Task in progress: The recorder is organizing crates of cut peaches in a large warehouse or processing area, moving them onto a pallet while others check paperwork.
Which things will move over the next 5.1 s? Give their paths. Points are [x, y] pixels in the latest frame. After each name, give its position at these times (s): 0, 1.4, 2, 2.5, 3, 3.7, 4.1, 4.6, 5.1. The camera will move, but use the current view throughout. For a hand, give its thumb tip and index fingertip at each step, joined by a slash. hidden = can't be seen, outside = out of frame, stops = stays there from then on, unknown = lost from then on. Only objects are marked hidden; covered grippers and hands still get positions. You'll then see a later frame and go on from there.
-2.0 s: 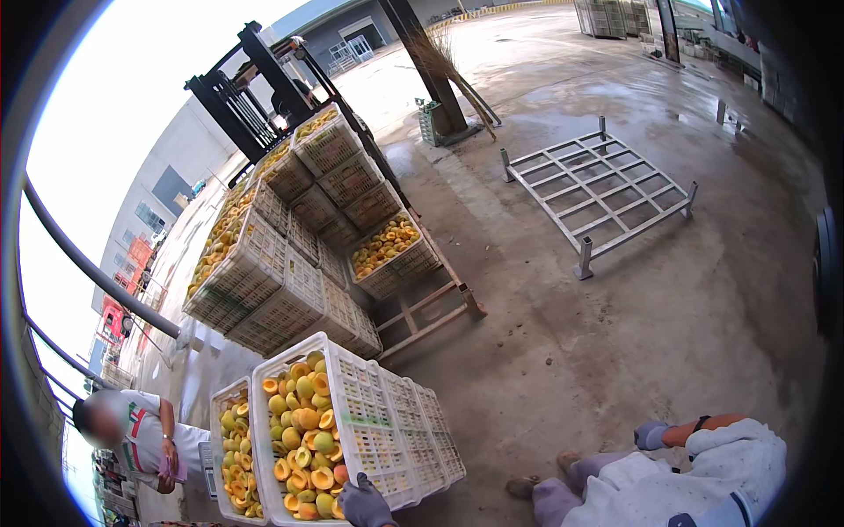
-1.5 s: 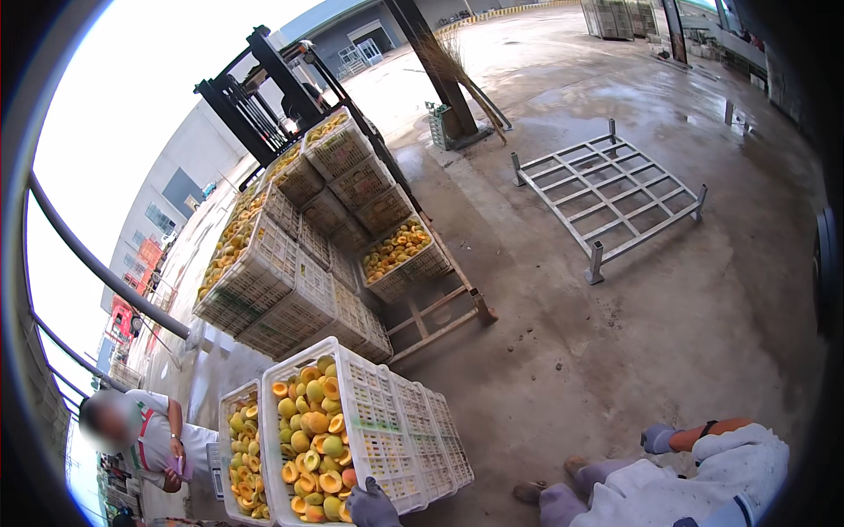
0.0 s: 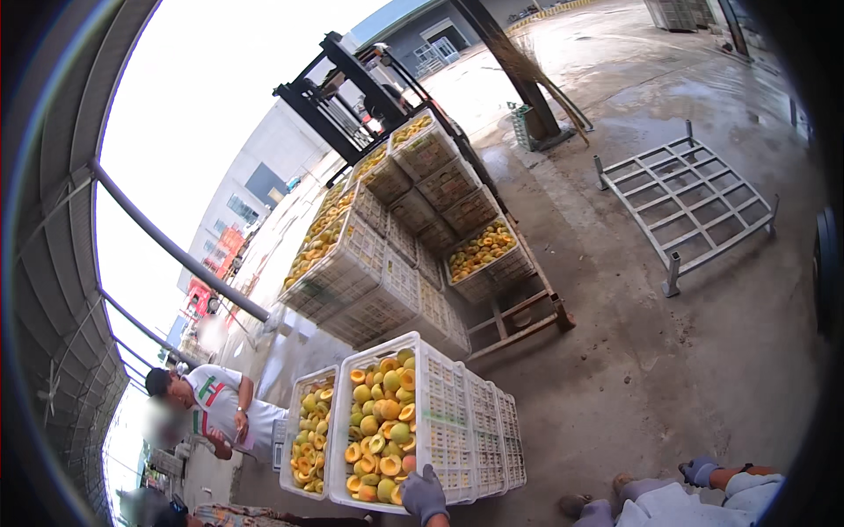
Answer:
white plastic crate of halved peaches: [380, 426] [380, 426] [377, 432] [388, 432] [397, 432] stops
left hand: [429, 468]/[418, 481] [438, 465]/[427, 477] [441, 467]/[420, 474] [372, 504]/[360, 511] [383, 513]/[377, 514] [385, 511]/[377, 516] [382, 507]/[367, 513] [383, 505]/[378, 510] [390, 512]/[387, 521]
right hand: [682, 469]/[686, 483] [643, 418]/[652, 421] [419, 347]/[409, 338] [396, 349]/[401, 343] [397, 354]/[401, 352] [383, 357]/[387, 350] stops

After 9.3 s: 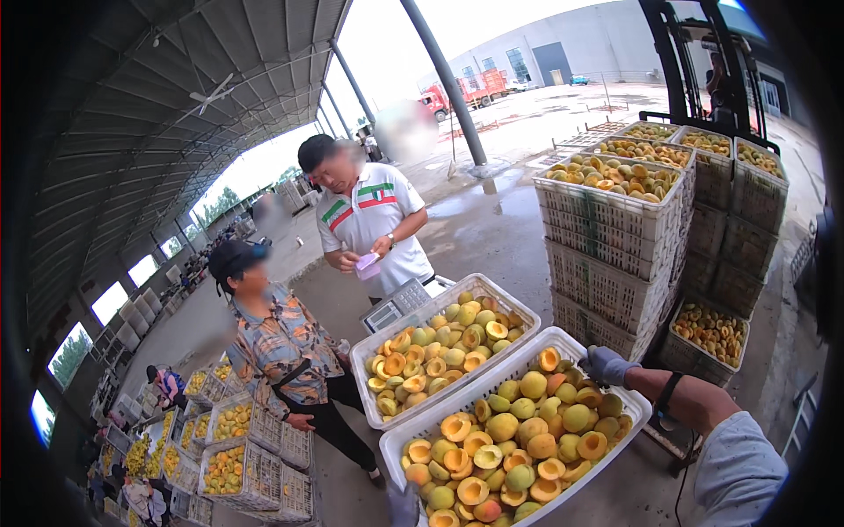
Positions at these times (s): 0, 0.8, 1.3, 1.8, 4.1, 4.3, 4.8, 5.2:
white plastic crate of halved peaches: [514, 439] [562, 387] [550, 400] [534, 414] [507, 447] [506, 450] [505, 442] [506, 442]
left hand: [416, 483]/[409, 480] [412, 462]/[398, 462] [397, 484]/[380, 482] [394, 488]/[377, 482] [415, 479]/[411, 487] [415, 482]/[408, 489] [419, 483]/[397, 483] [418, 484]/[407, 493]
right hand: [581, 362]/[591, 363] [559, 371]/[559, 368] [560, 376]/[561, 373] [560, 371]/[557, 368] [582, 354]/[591, 350] [582, 360]/[593, 355] [578, 365]/[589, 360] [581, 365]/[590, 362]

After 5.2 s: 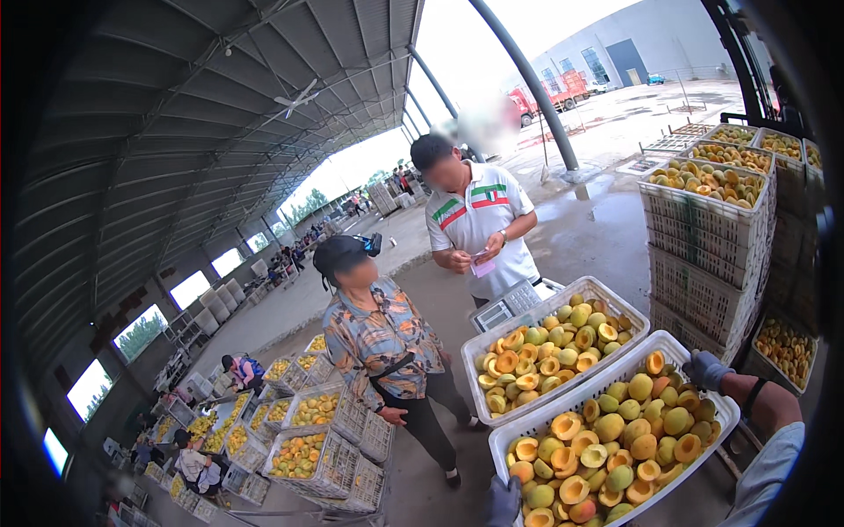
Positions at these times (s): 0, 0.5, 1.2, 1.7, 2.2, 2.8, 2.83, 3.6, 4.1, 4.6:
left hand: [518, 478]/[503, 487] [514, 476]/[498, 475] [518, 473]/[507, 480] [516, 474]/[506, 483] [527, 469]/[517, 476] [519, 468]/[509, 474] [519, 468]/[509, 475] [513, 472]/[502, 480] [503, 480]/[491, 484] [502, 482]/[493, 488]
right hand: [686, 367]/[693, 365] [684, 365]/[691, 362] [687, 362]/[693, 357] [681, 360]/[688, 355] [701, 353]/[704, 348] [685, 350]/[691, 349] [686, 349]/[691, 348] [680, 363]/[683, 359] [677, 369]/[681, 370] [677, 368]/[684, 370]

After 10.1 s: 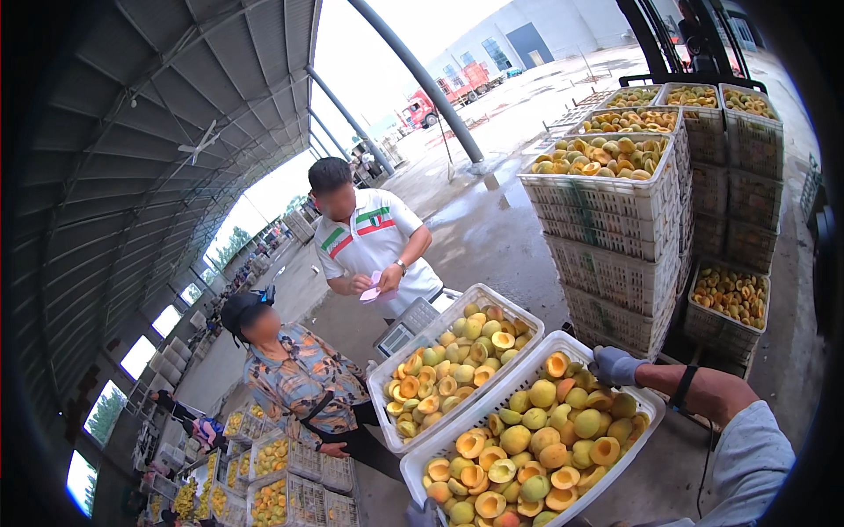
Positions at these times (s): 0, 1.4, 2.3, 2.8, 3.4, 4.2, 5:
left hand: [431, 500]/[427, 500] [441, 504]/[427, 502] [439, 502]/[421, 498] [442, 503]/[432, 504] [439, 502]/[423, 498] [438, 504]/[433, 511] [481, 499]/[504, 498]

